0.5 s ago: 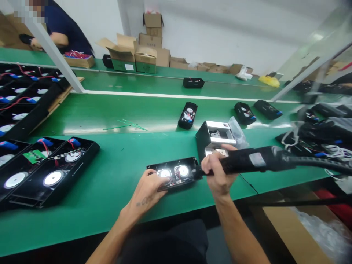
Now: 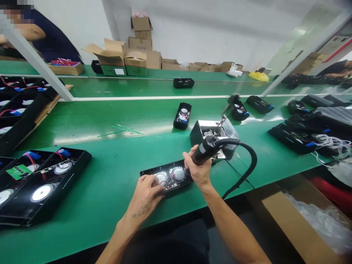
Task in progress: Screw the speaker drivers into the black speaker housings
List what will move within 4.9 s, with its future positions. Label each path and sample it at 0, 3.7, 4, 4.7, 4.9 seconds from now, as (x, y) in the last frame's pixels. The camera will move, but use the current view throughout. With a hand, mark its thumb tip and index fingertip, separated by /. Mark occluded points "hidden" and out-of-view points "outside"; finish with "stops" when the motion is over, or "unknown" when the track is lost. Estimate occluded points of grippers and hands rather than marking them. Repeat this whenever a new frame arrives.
black corded electric screwdriver: (205, 150) hidden (224, 146) stops
black speaker housing with two drivers: (168, 178) (154, 115) stops
black speaker housing with two drivers: (51, 183) (11, 194) (92, 187) (160, 182) (158, 185)
left hand: (161, 192)/(165, 189) (44, 204)/(41, 195) (138, 188)/(141, 172) (148, 204)/(153, 202) (160, 203)/(161, 199)

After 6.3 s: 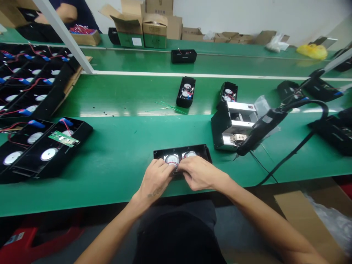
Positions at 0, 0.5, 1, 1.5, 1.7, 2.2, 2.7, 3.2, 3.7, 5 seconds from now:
black corded electric screwdriver: (261, 131) (261, 131) (261, 131) (261, 131) (261, 131) (261, 131) (261, 131) (255, 130) (322, 127) hidden
black speaker housing with two drivers: (181, 159) (181, 160) (181, 156) (182, 154) (182, 154) (179, 152) (183, 152) (180, 161) (188, 157) (187, 157)
left hand: (172, 172)/(176, 170) (172, 172)/(177, 168) (173, 167)/(174, 156) (173, 162)/(173, 146) (173, 163)/(173, 146) (173, 160)/(172, 143) (173, 165)/(174, 150) (172, 171)/(174, 171) (180, 168)/(182, 167) (184, 166)/(185, 162)
right hand: (185, 174)/(182, 176) (183, 172)/(181, 174) (182, 167)/(177, 164) (180, 157)/(175, 156) (179, 160)/(175, 156) (175, 162)/(175, 155) (178, 161)/(174, 157) (242, 135)/(252, 132) (282, 119)/(297, 110) unknown

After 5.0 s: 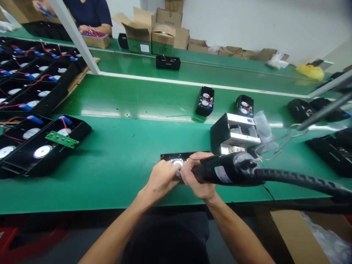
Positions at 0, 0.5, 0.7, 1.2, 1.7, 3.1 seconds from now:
black corded electric screwdriver: hidden hidden hidden (285, 166) (286, 146) hidden
black speaker housing with two drivers: (184, 166) (181, 166) (181, 166) (189, 168) (193, 169) (186, 168)
left hand: (180, 175)/(181, 171) (180, 174)/(177, 175) (180, 174)/(176, 176) (173, 177)/(175, 174) (193, 185)/(189, 173) (182, 181)/(189, 172)

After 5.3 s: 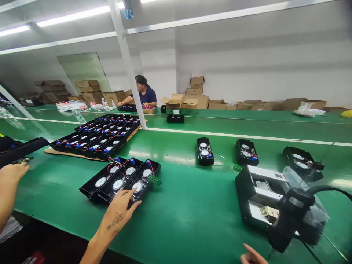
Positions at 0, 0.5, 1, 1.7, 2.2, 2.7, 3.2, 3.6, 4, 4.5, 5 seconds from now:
black speaker housing with two drivers: (141, 183) (184, 212) (204, 227) (202, 226) (207, 229) (209, 229) (209, 229) (210, 219) (207, 217) stops
left hand: (139, 199)/(138, 189) (203, 239)/(218, 238) (187, 235)/(193, 232) (190, 236)/(190, 235) (191, 243)/(198, 229) (185, 238)/(201, 235) (190, 241)/(200, 238) (197, 228)/(201, 211) (198, 222)/(201, 208) stops

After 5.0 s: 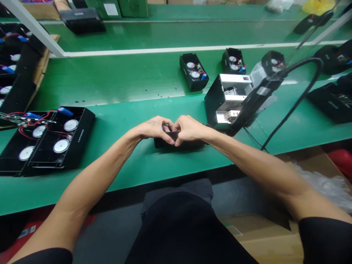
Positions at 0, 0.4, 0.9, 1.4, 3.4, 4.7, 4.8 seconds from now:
black corded electric screwdriver: (256, 101) (257, 102) (290, 105) (300, 85) hidden (332, 88) (324, 89)
black speaker housing with two drivers: (179, 136) (185, 145) (186, 146) (190, 143) (184, 145) (181, 147) (181, 147)
left hand: (174, 144)/(174, 134) (171, 158)/(174, 157) (175, 157)/(176, 157) (181, 153)/(180, 155) (177, 155)/(175, 157) (193, 154)/(188, 154) (193, 154)/(188, 154)
right hand: (175, 145)/(177, 139) (241, 115)/(257, 103) (256, 108)/(266, 102) (254, 97)/(265, 87) unknown

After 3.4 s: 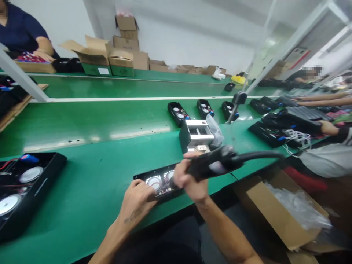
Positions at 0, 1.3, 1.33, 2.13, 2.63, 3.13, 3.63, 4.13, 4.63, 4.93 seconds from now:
black corded electric screwdriver: hidden (243, 137) (240, 137) (221, 165) (209, 173) (221, 177) (208, 144) stops
black speaker housing with two drivers: (162, 183) (154, 187) (154, 187) (155, 185) (155, 186) (157, 184) (152, 182) (140, 122) stops
black speaker housing with two drivers: (22, 191) (22, 191) (22, 191) (22, 191) (22, 191) (22, 191) (22, 191) (22, 191) (74, 176) (90, 188)
left hand: (156, 193)/(154, 196) (172, 190)/(168, 191) (172, 190)/(168, 191) (173, 190)/(168, 190) (172, 189)/(168, 189) (156, 192)/(165, 188) (117, 202)/(135, 190) (145, 132)/(145, 122) (73, 197)/(80, 186) (70, 202)/(76, 190)

